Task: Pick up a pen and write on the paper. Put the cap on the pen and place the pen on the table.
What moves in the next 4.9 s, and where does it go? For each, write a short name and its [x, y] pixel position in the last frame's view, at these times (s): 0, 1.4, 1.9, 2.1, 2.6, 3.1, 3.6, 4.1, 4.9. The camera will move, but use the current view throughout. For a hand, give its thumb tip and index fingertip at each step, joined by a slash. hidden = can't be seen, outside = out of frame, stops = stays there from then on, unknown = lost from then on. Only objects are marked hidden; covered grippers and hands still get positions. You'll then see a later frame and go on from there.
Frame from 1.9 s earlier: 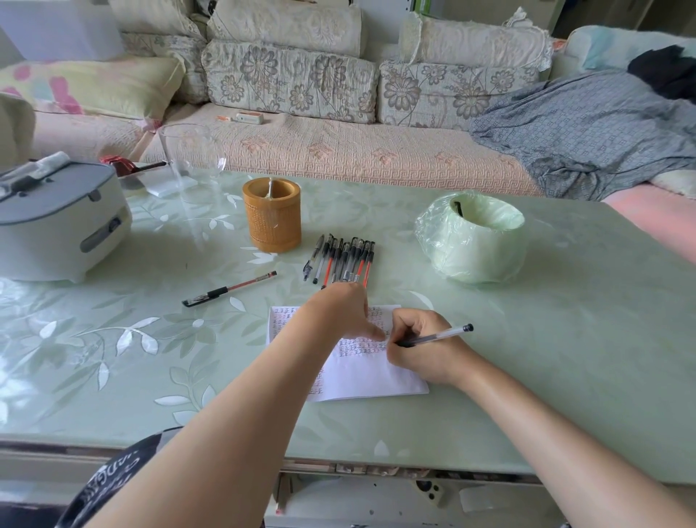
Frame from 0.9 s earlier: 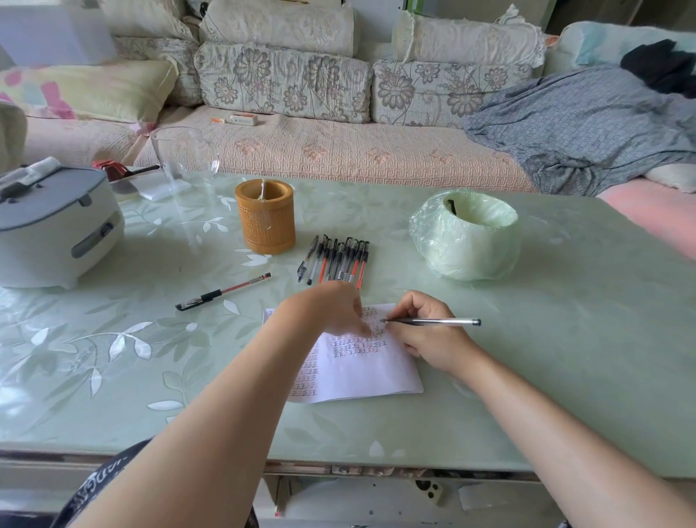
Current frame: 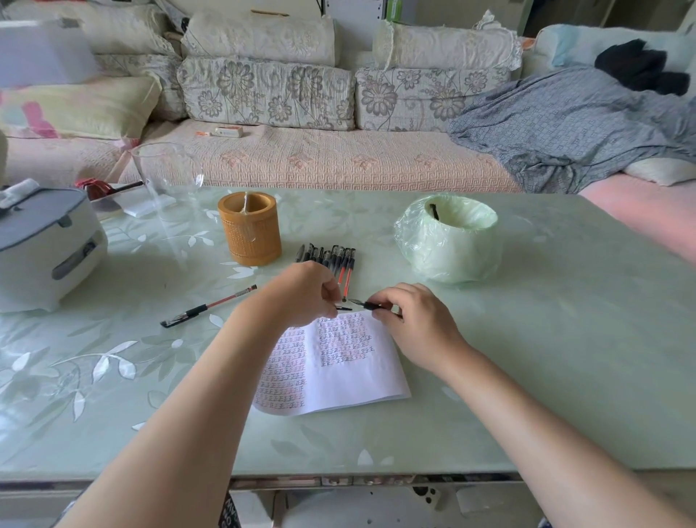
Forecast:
black gel pen: [381, 308] [354, 294] [370, 272] [362, 278] hidden hidden hidden hidden [352, 276]
red gel pen: [209, 306] [209, 306] [209, 306] [182, 313] [256, 286] [332, 295] [362, 308] [373, 307] [393, 301]
pen cap with black clip: [340, 307] [324, 282] [364, 256] [358, 264] hidden hidden hidden hidden hidden
left hand: [334, 313]/[339, 301] [343, 291]/[338, 284] [229, 293]/[239, 274] [228, 295]/[239, 283] [314, 265]/[319, 265] [327, 300]/[327, 293] [360, 309]/[357, 308] [357, 303]/[356, 307] [327, 318]/[331, 320]
right hand: [375, 309]/[368, 303] [387, 313]/[369, 299] [380, 286]/[377, 277] [371, 293]/[373, 299] [347, 285]/[339, 258] [365, 290]/[353, 289] [363, 310]/[356, 307] [366, 305]/[366, 314] [391, 305]/[369, 306]

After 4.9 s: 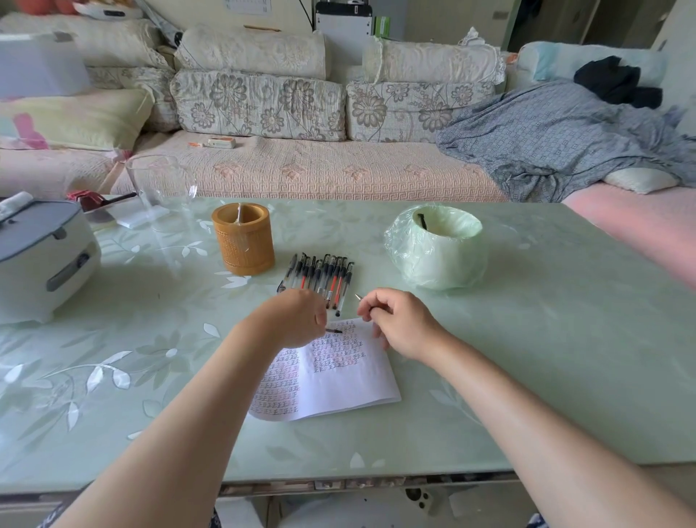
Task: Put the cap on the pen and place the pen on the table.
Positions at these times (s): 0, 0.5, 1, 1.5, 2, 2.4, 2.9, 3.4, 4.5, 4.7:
red gel pen: [381, 308] [400, 333] [396, 344] [398, 346] [403, 345] [402, 344] [401, 348] [399, 347] [371, 313] [367, 314]
left hand: [319, 325]/[323, 327] [344, 340]/[344, 331] [359, 348]/[343, 326] [364, 348]/[344, 326] [366, 349]/[344, 326] [365, 348]/[343, 325] [365, 349]/[344, 325] [366, 350]/[344, 327] [322, 308]/[326, 315] [325, 310]/[331, 318]
right hand: [382, 312]/[360, 313] [377, 342]/[370, 338] [368, 358]/[372, 355] [371, 360]/[378, 356] [372, 359]/[380, 355] [371, 360]/[381, 357] [371, 363]/[379, 360] [372, 363]/[380, 357] [365, 316]/[356, 311] [360, 316]/[350, 312]

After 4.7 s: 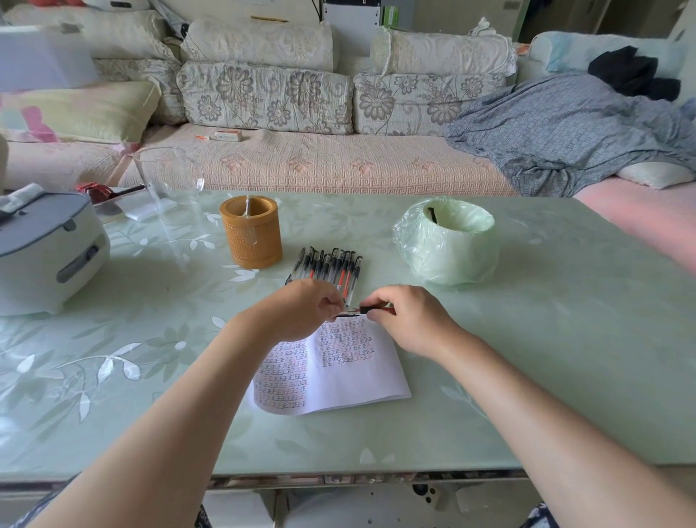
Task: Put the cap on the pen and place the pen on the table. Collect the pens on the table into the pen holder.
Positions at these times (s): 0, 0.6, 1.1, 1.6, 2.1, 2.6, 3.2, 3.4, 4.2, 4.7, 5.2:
red gel pen: [381, 308] [382, 331] [352, 290] [368, 274] [363, 276] [345, 272] hidden hidden hidden hidden hidden
bunch of red gel pens: hidden hidden hidden hidden hidden hidden [337, 271] [339, 269] [301, 250] [233, 266] [226, 268]
left hand: [335, 304]/[340, 313] [367, 339]/[359, 346] [333, 271]/[324, 291] [322, 277]/[312, 255] [312, 301]/[303, 270] [315, 278]/[320, 273] [301, 281]/[304, 280] [308, 280]/[298, 285] [282, 262]/[281, 281] [211, 226]/[199, 207] [222, 242]/[234, 222]
right hand: [370, 311]/[360, 307] [339, 346]/[391, 338] [369, 308]/[355, 290] [367, 292]/[372, 298] [373, 289]/[374, 283] [351, 279]/[355, 288] [343, 280]/[352, 280] [349, 282]/[355, 281] [293, 250]/[280, 259] [227, 277]/[224, 281] [212, 290]/[210, 281]

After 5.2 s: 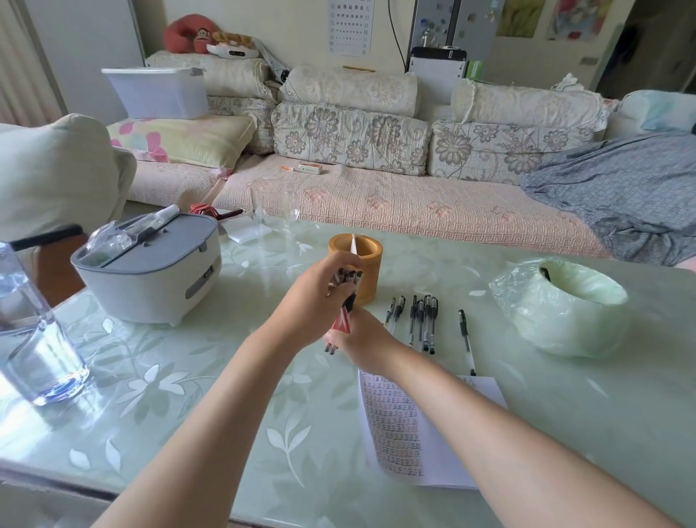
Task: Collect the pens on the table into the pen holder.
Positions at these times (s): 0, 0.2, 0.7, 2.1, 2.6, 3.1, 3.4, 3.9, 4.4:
bunch of red gel pens: [344, 308] [339, 313] [336, 310] [347, 224] [341, 238] stops
bunch of black gel pens: [395, 312] [395, 312] [395, 312] [395, 312] [395, 312] [395, 312] [395, 312] [406, 324] [409, 321]
left hand: [350, 284]/[365, 266] [342, 290]/[360, 276] [337, 290]/[354, 276] [351, 265]/[335, 239] [342, 261]/[331, 233] [368, 279]/[366, 273] [400, 327]/[405, 307] [397, 323]/[402, 314] [416, 327]/[414, 325]
right hand: [326, 328]/[325, 319] [326, 332]/[326, 325] [325, 325]/[320, 325] [340, 227]/[340, 229] [333, 241]/[344, 228] [408, 284]/[402, 273] [457, 338]/[455, 321] [420, 314]/[436, 316] [432, 336]/[440, 333]

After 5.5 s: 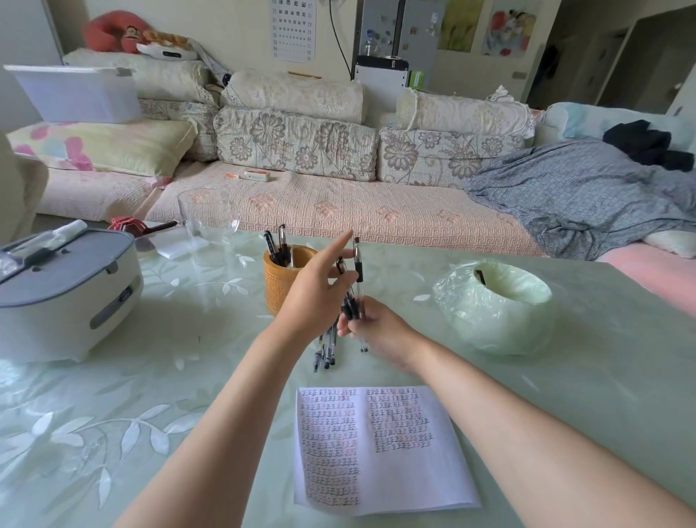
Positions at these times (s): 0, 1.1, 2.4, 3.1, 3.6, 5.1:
bunch of black gel pens: [352, 303] [362, 318] [363, 293] [309, 230] [299, 248] [297, 250]
left hand: [351, 272]/[350, 228] [359, 284]/[374, 251] [295, 264]/[292, 240] [287, 280]/[273, 252] [284, 280]/[263, 251] [328, 343]/[334, 324]
right hand: [356, 325]/[341, 321] [354, 334]/[341, 329] [359, 281]/[352, 275] [302, 224]/[303, 228] [292, 255]/[312, 238] [359, 345]/[344, 329]

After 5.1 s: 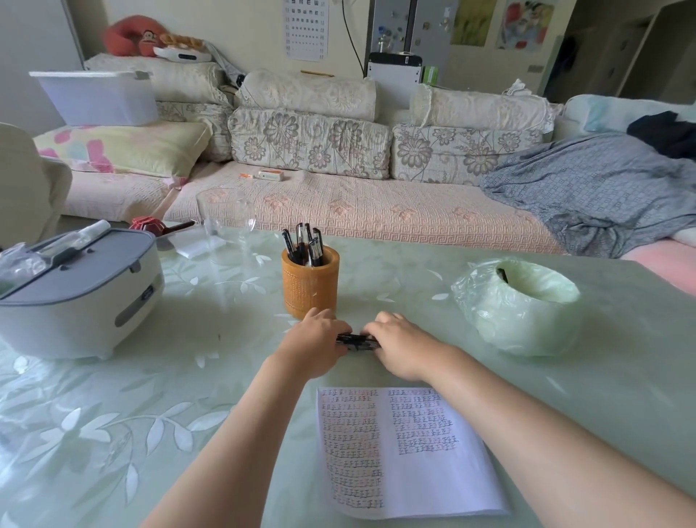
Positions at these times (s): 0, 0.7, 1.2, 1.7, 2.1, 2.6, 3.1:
bunch of black gel pens: [357, 341] [360, 310] [355, 316] [363, 236] [338, 228] [331, 245] [326, 242]
left hand: [347, 342]/[352, 323] [358, 294]/[359, 279] [359, 289]/[365, 268] [303, 266]/[282, 240] [305, 277]/[296, 259] [306, 279]/[302, 258] [306, 280]/[289, 247]
right hand: [378, 344]/[362, 328] [360, 322]/[353, 322] [345, 316]/[337, 315] [358, 231]/[354, 226] [329, 224]/[328, 221] [312, 254]/[331, 228] [313, 248]/[324, 248]

